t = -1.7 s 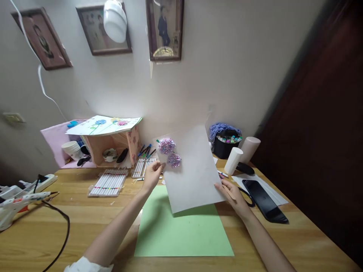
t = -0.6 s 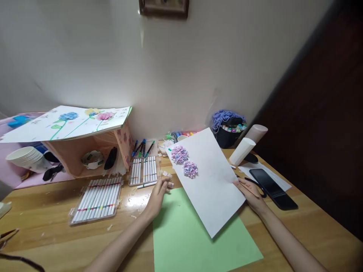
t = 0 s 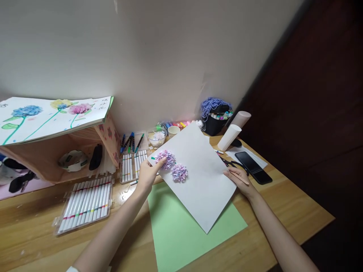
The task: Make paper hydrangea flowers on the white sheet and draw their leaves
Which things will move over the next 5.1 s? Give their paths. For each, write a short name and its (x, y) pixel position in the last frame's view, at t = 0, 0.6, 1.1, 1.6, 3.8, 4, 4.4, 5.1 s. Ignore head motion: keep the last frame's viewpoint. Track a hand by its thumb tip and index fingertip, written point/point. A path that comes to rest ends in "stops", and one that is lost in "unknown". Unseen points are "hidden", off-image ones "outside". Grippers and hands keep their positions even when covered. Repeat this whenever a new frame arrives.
white sheet with paper hydrangeas: (195, 174) (209, 166) (221, 165) (206, 188) (213, 192) stops
thin wooden stick: (238, 178) (252, 180) (266, 188) (243, 194) (229, 178) stops
left hand: (167, 158)/(164, 157) (196, 160)/(184, 155) (182, 166)/(177, 163) (186, 189)/(179, 178) (192, 192)/(188, 193) (192, 193)/(188, 193) (193, 197)/(187, 188) (184, 187)/(183, 188)
right hand: (223, 173)/(223, 176) (236, 171)/(232, 171) (250, 175)/(242, 171) (234, 191)/(229, 184) unknown

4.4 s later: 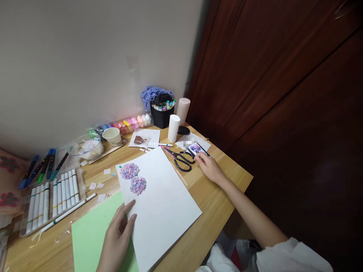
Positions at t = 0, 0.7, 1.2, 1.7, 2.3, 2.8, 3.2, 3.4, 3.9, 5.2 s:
white marker with dark green band: (69, 211) (69, 211) (81, 208) (81, 218) (162, 208) (183, 179) (181, 180) (172, 174) (132, 174) (133, 180)
left hand: (134, 214)/(133, 202) (118, 210)/(124, 207) (73, 211)/(79, 209) (51, 239)/(58, 233) (143, 233)/(149, 233) (103, 220)/(106, 222) (114, 210)/(119, 206) (113, 213)/(119, 206) (119, 220)/(126, 207) (120, 220)/(126, 206)
right hand: (197, 158)/(195, 161) (180, 176)/(178, 177) (166, 195)/(168, 198) (163, 197)/(166, 200) (135, 222)/(143, 224) (167, 179)/(164, 177) (167, 183)/(170, 182) (156, 180)/(158, 179) (116, 184)/(129, 184) (118, 187)/(132, 186)

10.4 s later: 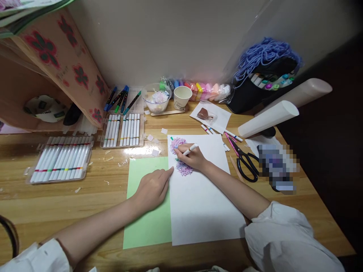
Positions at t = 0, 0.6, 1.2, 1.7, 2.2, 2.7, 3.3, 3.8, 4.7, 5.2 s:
white marker with dark green band: (187, 152) (188, 152) (188, 152) (188, 151) (189, 152) (185, 159) (177, 179) (179, 165) (197, 152) (194, 153)
left hand: (167, 178)/(173, 170) (167, 179)/(173, 170) (167, 179)/(173, 170) (167, 179)/(173, 170) (167, 177)/(173, 169) (160, 165)/(160, 160) (154, 186)/(151, 183) (178, 183)/(177, 181) (170, 176)/(167, 182) (171, 177)/(172, 176)
right hand: (175, 151)/(189, 156) (176, 150)/(189, 156) (176, 150)/(190, 157) (176, 150)/(189, 157) (176, 149)/(188, 157) (169, 161)/(171, 163) (158, 186)/(161, 183) (175, 168)/(162, 154) (181, 152)/(185, 151) (179, 153)/(182, 160)

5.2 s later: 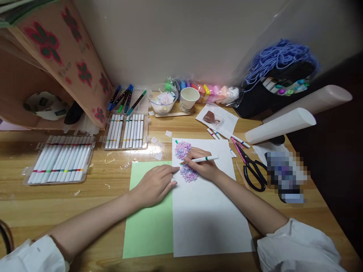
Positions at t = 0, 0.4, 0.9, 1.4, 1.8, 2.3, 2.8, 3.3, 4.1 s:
white marker with dark green band: (200, 159) (199, 161) (200, 160) (200, 159) (200, 160) (200, 160) (208, 154) (192, 166) (234, 231)
left hand: (176, 184)/(175, 182) (176, 184)/(174, 183) (176, 184)/(175, 182) (177, 185)/(176, 182) (177, 184)/(176, 182) (177, 184)/(175, 182) (174, 179)/(172, 179) (172, 171)/(167, 175) (213, 240)/(193, 242)
right hand: (185, 159)/(187, 166) (183, 160)/(187, 168) (185, 159)/(189, 168) (185, 159)/(188, 168) (184, 160)/(187, 168) (185, 159)/(189, 168) (189, 156)/(189, 160) (178, 172)/(177, 172) (213, 248)/(209, 238)

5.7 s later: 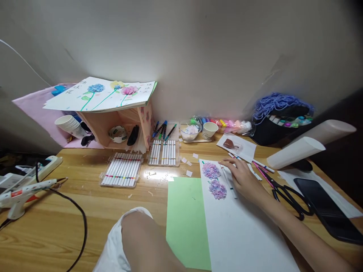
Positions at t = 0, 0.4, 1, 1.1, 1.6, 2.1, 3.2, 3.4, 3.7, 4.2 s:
white marker with dark green band: (229, 184) (229, 179) (229, 173) (229, 173) (229, 173) (229, 173) hidden hidden hidden hidden
white marker with light green band: hidden hidden (152, 155) (151, 156) (148, 157) (209, 177) (235, 171) (231, 173) (229, 174) (229, 175)
right hand: (234, 174)/(218, 164) (170, 156)/(169, 153) (151, 164)/(154, 152) (150, 165)/(153, 153) (149, 163)/(150, 161) (204, 194)/(204, 184) (216, 168)/(223, 175) (214, 170)/(222, 180) stops

